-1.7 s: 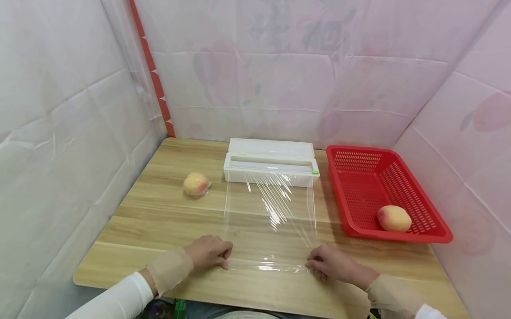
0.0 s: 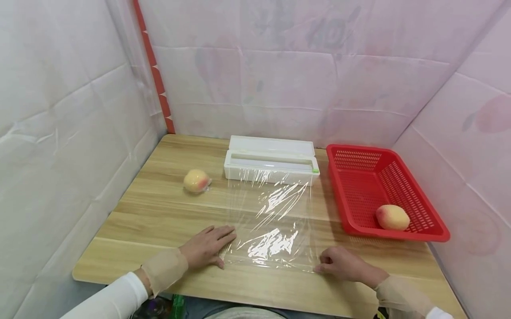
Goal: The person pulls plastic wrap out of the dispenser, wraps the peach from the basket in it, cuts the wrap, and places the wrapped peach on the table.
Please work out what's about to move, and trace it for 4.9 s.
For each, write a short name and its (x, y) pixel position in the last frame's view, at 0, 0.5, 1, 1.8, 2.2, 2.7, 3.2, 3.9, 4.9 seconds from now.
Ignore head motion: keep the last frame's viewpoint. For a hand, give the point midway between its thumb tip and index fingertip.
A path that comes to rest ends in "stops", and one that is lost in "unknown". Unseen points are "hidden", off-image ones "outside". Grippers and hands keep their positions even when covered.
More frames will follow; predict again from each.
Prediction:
yellow-pink peach: (392, 217) (392, 217) (392, 217) (385, 216) (384, 212) (388, 206) (380, 190) (313, 203) (267, 222)
right hand: (333, 274) (356, 224) (403, 207) (398, 213) (397, 213) (402, 209) (392, 193) (322, 203) (275, 224)

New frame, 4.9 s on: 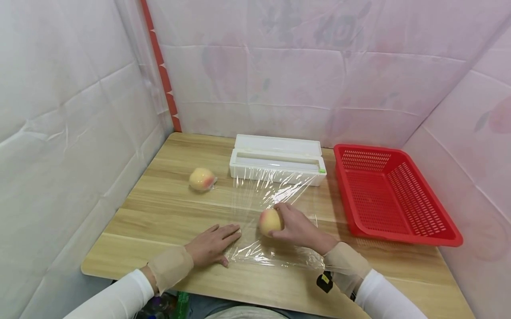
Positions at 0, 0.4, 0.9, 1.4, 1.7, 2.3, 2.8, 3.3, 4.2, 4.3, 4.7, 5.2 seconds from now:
clear plastic wrap sheet: (267, 206) (267, 206) (267, 206) (267, 206) (276, 214) (276, 215) (275, 211) (277, 214) (279, 210) (280, 209) stops
yellow-pink peach: (271, 222) (271, 230) (272, 230) (272, 230) (272, 230) (272, 230) (272, 230) (272, 230) (276, 234) (277, 234) (278, 232) (276, 226)
left hand: (241, 254) (241, 253) (242, 254) (238, 268) (238, 260) (240, 250) (237, 246) (231, 254) (286, 244) (289, 243) (290, 234) (289, 221)
right hand: (280, 224) (279, 231) (285, 231) (315, 272) (317, 271) (319, 257) (319, 242) (322, 250) (318, 248) (320, 247) (321, 246) (322, 229)

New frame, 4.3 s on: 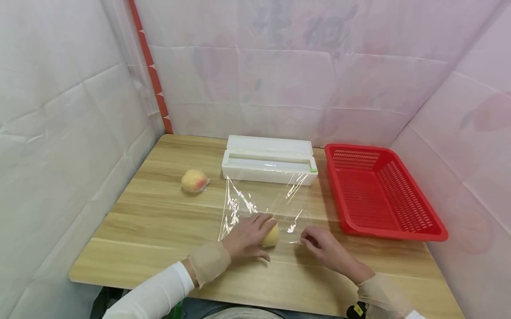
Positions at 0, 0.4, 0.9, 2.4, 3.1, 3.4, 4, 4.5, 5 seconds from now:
clear plastic wrap sheet: (269, 207) (269, 208) (270, 204) (272, 196) (268, 203) (268, 201) (267, 197) (268, 195) (267, 191)
yellow-pink peach: (270, 234) (270, 232) (269, 226) (264, 214) (265, 210) (267, 206) (266, 201) (268, 196) (266, 191)
left hand: (282, 243) (283, 234) (282, 221) (275, 204) (276, 212) (274, 207) (272, 203) (272, 200) (270, 196)
right hand: (312, 246) (313, 245) (313, 228) (275, 218) (273, 208) (276, 205) (277, 203) (277, 201) (278, 193)

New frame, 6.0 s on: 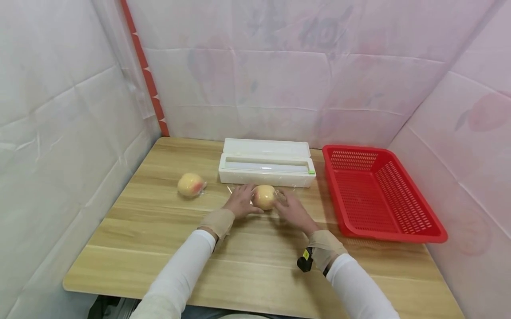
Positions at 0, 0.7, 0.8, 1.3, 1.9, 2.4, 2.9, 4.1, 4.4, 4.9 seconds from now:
clear plastic wrap sheet: (265, 196) (249, 197) stops
left hand: (268, 200) (291, 177) (302, 178) (328, 184) (321, 180) (310, 179) (298, 179) (252, 177) (251, 180) (237, 178)
right hand: (284, 194) (312, 184) (312, 184) (316, 193) (315, 190) stops

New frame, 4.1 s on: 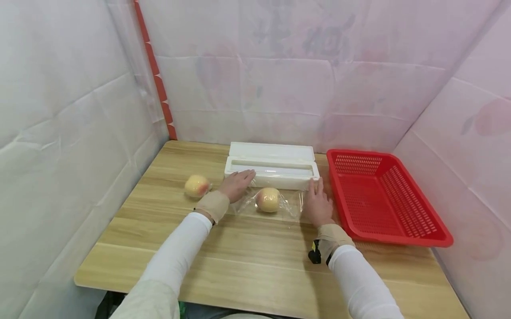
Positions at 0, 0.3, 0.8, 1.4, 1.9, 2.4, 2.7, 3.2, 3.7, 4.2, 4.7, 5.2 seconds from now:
clear plastic wrap sheet: (269, 201) (269, 201) (269, 201) (269, 201) (275, 201) (274, 201) (273, 201) (271, 205) (270, 210) (271, 209) (275, 207) (274, 211)
yellow-pink peach: (268, 199) (268, 199) (268, 199) (268, 199) (272, 198) (270, 200) (271, 201) (271, 207) (270, 210) stops
left hand: (257, 179) (256, 183) (243, 180) (238, 178) (283, 201) (278, 201) (278, 202) (278, 206) (278, 206) (279, 206) (282, 212) (280, 215)
right hand: (320, 191) (320, 191) (320, 190) (321, 190) (320, 190) (319, 185) (293, 196) (283, 213) (280, 215) (280, 211) stops

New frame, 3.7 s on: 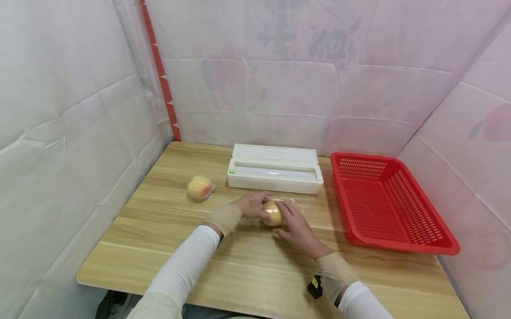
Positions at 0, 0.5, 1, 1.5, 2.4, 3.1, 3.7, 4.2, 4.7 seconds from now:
clear plastic wrap sheet: (273, 212) (274, 212) (276, 212) (275, 216) (278, 218) (274, 209) (273, 204) (279, 202) (281, 205)
yellow-pink peach: (272, 213) (273, 213) (276, 213) (275, 216) (275, 216) (266, 208) (272, 203) (278, 202) (281, 205)
right hand: (282, 218) (282, 214) (283, 213) (279, 212) (287, 212) (300, 196) (292, 195) (297, 195) (300, 193)

